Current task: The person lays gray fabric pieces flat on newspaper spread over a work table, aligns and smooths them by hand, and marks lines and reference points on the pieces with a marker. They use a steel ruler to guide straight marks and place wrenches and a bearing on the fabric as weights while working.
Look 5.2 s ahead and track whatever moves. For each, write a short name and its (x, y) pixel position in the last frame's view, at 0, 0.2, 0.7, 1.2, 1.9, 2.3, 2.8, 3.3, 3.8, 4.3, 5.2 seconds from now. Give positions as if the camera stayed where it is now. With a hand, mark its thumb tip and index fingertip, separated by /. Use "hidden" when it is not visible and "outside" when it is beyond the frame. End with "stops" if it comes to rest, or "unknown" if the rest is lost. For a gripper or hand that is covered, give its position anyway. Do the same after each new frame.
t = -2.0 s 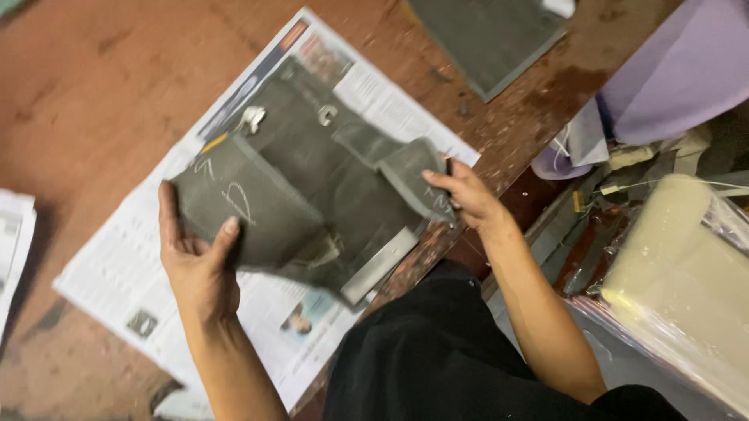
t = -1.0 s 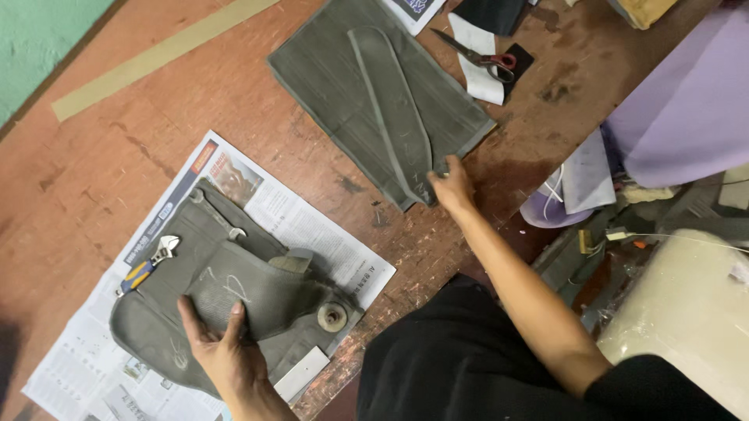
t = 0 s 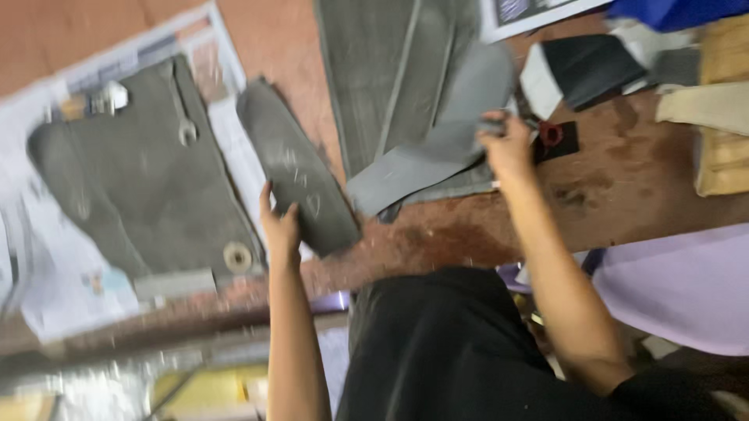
gray fabric side piece marked S D: (297, 166) (303, 155) (301, 136) (307, 157) stops
narrow gray fabric strip with beige backing: (415, 76) (415, 76) (415, 76) (415, 76) (415, 76) (415, 76) (415, 76) (415, 76) (382, 145) (536, 93) (635, 163)
smooth light gray vinyl strip: (451, 140) (474, 141) (484, 98) (483, 102) (483, 102) (481, 107) (499, 122) (505, 108) stops
black marker pen: (496, 126) (523, 132) (540, 75) (426, 157) (518, 132) (517, 117) (542, 101) (465, 149) hidden hidden (613, 161)
left hand: (299, 203)/(273, 175) (303, 196)/(268, 165) (349, 204)/(336, 177) (363, 260)/(354, 230) (362, 222)/(352, 200) (366, 203)/(352, 200) (350, 221)/(339, 215) (385, 222)/(364, 198) (377, 231)/(363, 207) (372, 217)/(363, 192) (393, 212)/(379, 194)
right hand: (477, 132)/(483, 113) (500, 141)/(504, 119) (521, 86)/(526, 57) (414, 179)/(409, 130) (491, 138)/(516, 111) (493, 120)/(504, 111) (522, 104)/(531, 100) (460, 152)/(465, 136) (386, 164)/(402, 150) (513, 148)/(515, 127) (587, 157)/(592, 137)

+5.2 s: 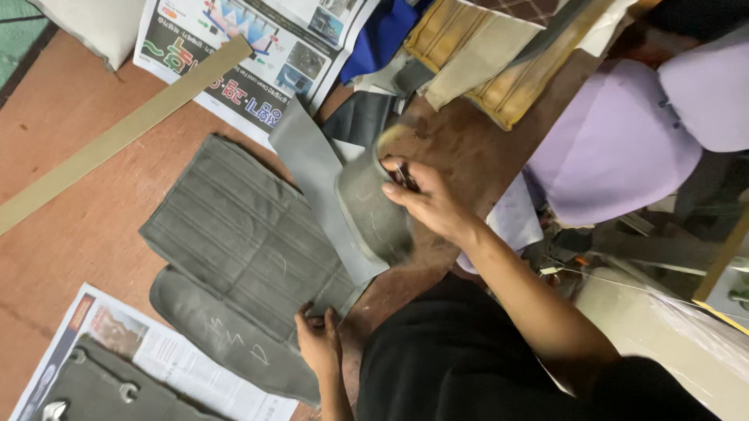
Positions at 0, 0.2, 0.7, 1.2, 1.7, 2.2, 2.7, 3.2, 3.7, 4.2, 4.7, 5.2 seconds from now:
narrow gray fabric strip with beige backing: (372, 205) (394, 242) (448, 183) (496, 9) outside stops
newspaper with colorful advertisement: (252, 53) (252, 53) (252, 53) (252, 53) (252, 53) (252, 53) (260, 44) (233, 38) (203, 75) (223, 120) (241, 51) (245, 34)
black marker pen: (405, 178) (432, 200) (495, 149) (509, 61) (471, 76) (433, 90) (397, 103) (395, 104) (396, 108) (399, 104) (397, 81) hidden
left hand: (330, 311)/(310, 306) (326, 306)/(311, 300) (336, 264)/(326, 252) (334, 253)/(325, 246) (313, 196)/(296, 184) (374, 26)/outside (343, 8)/outside (325, 13)/outside (282, 116)/(254, 125) (299, 151)/(293, 151) (304, 154)/(300, 154) (301, 162)/(303, 161)
right hand: (387, 189)/(380, 175) (412, 211)/(416, 208) (473, 159)/(480, 146) (503, 26)/(513, 8) (459, 54)/(460, 45) (407, 103)/(399, 81) (405, 113)/(396, 87) (405, 113)/(396, 86) (405, 115)/(397, 88) (410, 108)/(399, 85) (390, 85)/(384, 72) outside

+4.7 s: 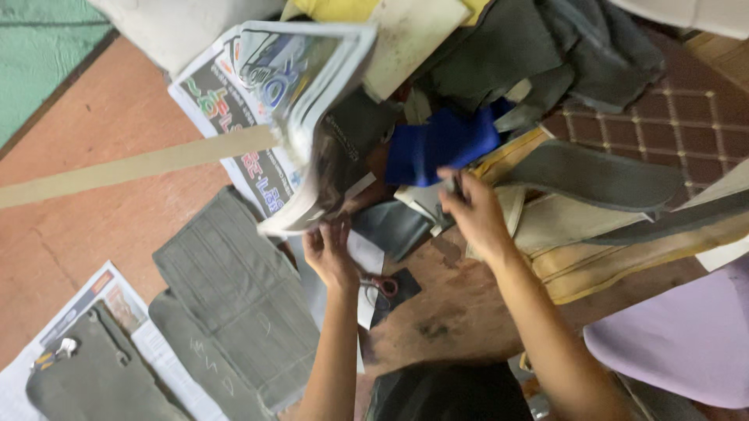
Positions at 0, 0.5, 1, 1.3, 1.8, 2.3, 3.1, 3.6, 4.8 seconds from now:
newspaper with colorful advertisement: (287, 123) (277, 154) (318, 99) stops
cream and yellow backed fabric pieces: (404, 33) outside outside outside outside outside outside outside hidden
wide dark gray fabric piece with beige backing: (491, 56) (491, 56) (491, 56) (491, 56) outside outside outside hidden hidden
gray fabric side piece marked S R: (603, 53) (603, 53) (603, 53) (603, 53) (603, 53) (603, 53) (574, 29) outside outside
left hand: (326, 225)/(325, 219) (322, 230)/(328, 222) (279, 232)/(267, 222) (288, 219)/(275, 204) (331, 191)/(322, 164) (394, 66)/(395, 25) (381, 62)/(387, 20) (395, 58)/(389, 6) outside
right hand: (443, 193)/(444, 172) (410, 28)/(421, 20) (289, 95)/(281, 69) (332, 90)/(330, 55) (501, 40)/(527, 12) (374, 86)/(374, 74) (538, 31)/(558, 21) outside (70, 394)/(60, 360)

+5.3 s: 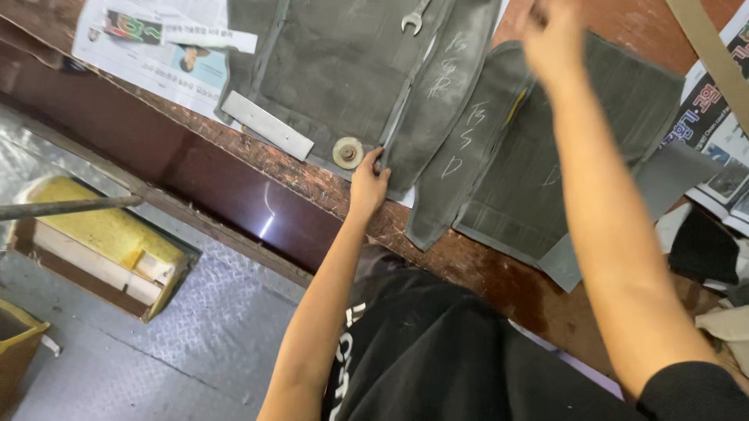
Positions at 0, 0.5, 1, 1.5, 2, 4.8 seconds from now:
gray fabric side piece marked S D: (466, 146) (466, 146) (527, 122) (513, 118) stops
ribbed gray fabric panel with yellow backing: (568, 158) (576, 137) (574, 187) (575, 157) (575, 157) hidden
gray fabric side piece marked S R: (442, 82) (371, 121) stops
curved gray fabric side piece with chalk scribble: (248, 47) (248, 47) (248, 47) (248, 47) (248, 47) (292, 60)
black marker pen: hidden (536, 71) (570, 126) (608, 185) (479, 187) (227, 139)
left hand: (390, 167)/(382, 142) (387, 187)/(380, 165) (385, 191)/(380, 168) (354, 193)/(353, 176) (303, 187)/(297, 171) outside

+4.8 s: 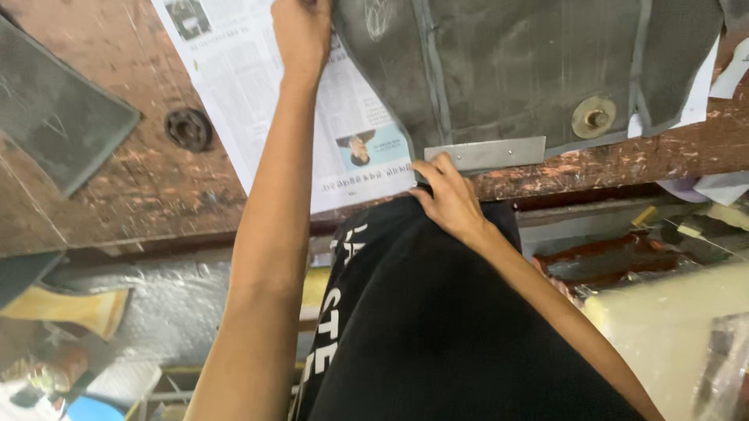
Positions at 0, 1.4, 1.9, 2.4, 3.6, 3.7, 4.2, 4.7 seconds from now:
curved gray fabric side piece with chalk scribble: (384, 47) (380, 29) (369, 20) (367, 20) (361, 6) (361, 6) (361, 6) (369, 13)
black marker pen: (424, 187) (488, 195) (499, 186) (496, 190) (697, 133) (702, 124) (680, 108) (462, 149)
left hand: outside outside outside outside (306, 62)/(270, 32) (301, 70)/(258, 39) (303, 70)/(255, 38) (356, 53)/(314, 30)
right hand: (414, 190)/(415, 164) (476, 181)/(488, 172) (484, 170)/(485, 175) (482, 175)/(480, 178) (685, 110)/(724, 111) (681, 105)/(698, 112) (656, 95)/(684, 77) (453, 163)/(460, 135)

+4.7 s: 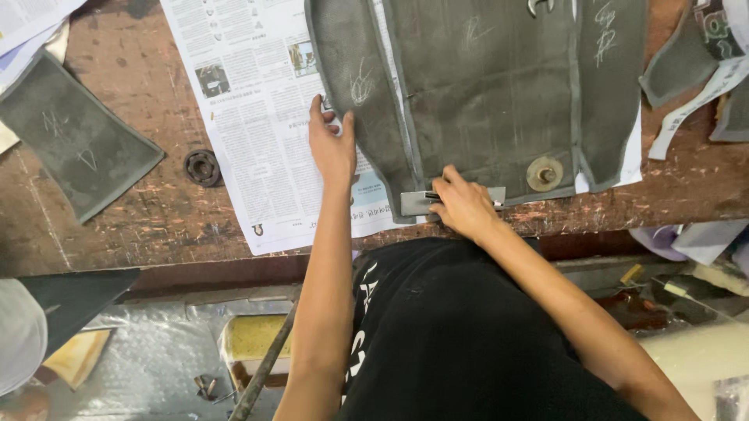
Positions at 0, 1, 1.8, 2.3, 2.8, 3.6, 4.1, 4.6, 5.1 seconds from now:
steel ruler: (453, 200) outside outside outside outside outside outside outside hidden
silver open-end wrench: (540, 6) (540, 6) (540, 6) (540, 6) outside outside stops
large gray fabric center panel: (486, 76) (486, 76) (486, 76) (486, 76) (486, 76) (485, 51) (470, 76) (472, 84) (473, 99)
black marker pen: (438, 198) outside hidden hidden hidden outside outside (575, 11) (578, 17)
left hand: (349, 117)/(315, 98) (412, 142)/(405, 124) (425, 166)/(416, 152) (416, 132)/(392, 126) (420, 132)/(395, 131) (406, 134)/(390, 133) (395, 131)/(384, 132) (412, 175)/(394, 168) (412, 186)/(398, 183)
right hand: (431, 210)/(435, 186) outside outside outside unknown

